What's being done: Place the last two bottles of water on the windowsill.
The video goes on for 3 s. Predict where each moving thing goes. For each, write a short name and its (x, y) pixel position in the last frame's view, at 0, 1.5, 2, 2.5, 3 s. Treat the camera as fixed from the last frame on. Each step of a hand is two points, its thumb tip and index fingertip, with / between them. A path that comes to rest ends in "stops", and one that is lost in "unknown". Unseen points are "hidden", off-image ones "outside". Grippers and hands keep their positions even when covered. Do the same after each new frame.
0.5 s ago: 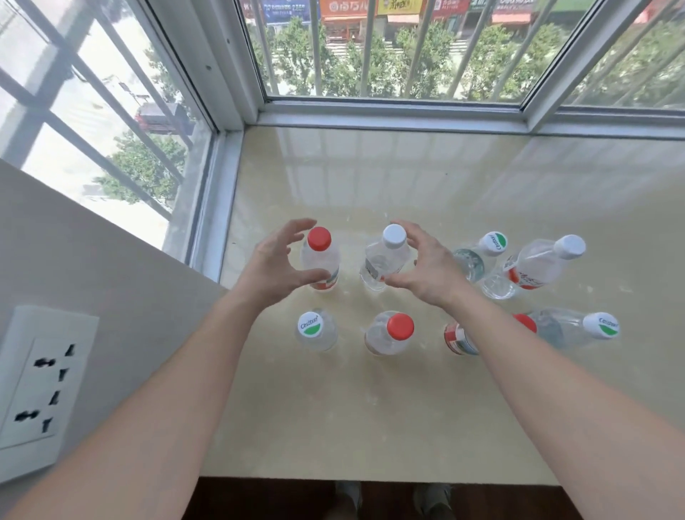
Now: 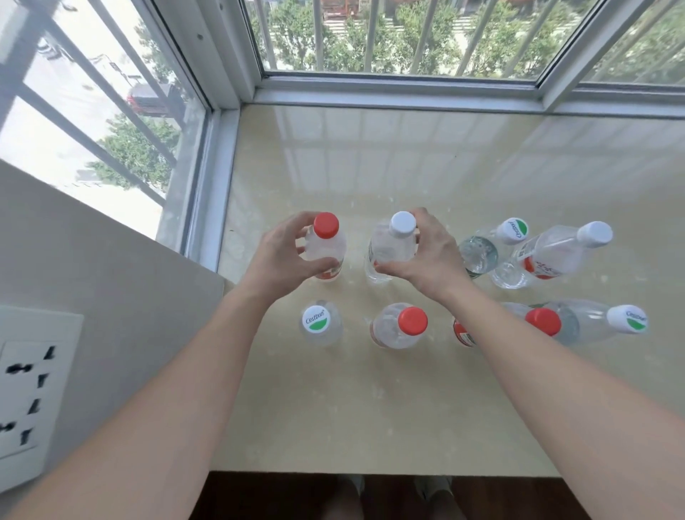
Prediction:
left hand: (334, 263)/(328, 222) (525, 266)/(518, 196) (524, 259)/(499, 212) (515, 263)/(500, 230) (515, 262)/(502, 230)
right hand: (376, 267)/(398, 229) (651, 263)/(666, 217) (558, 272)/(562, 232) (559, 271)/(550, 236) (557, 273)/(546, 238)

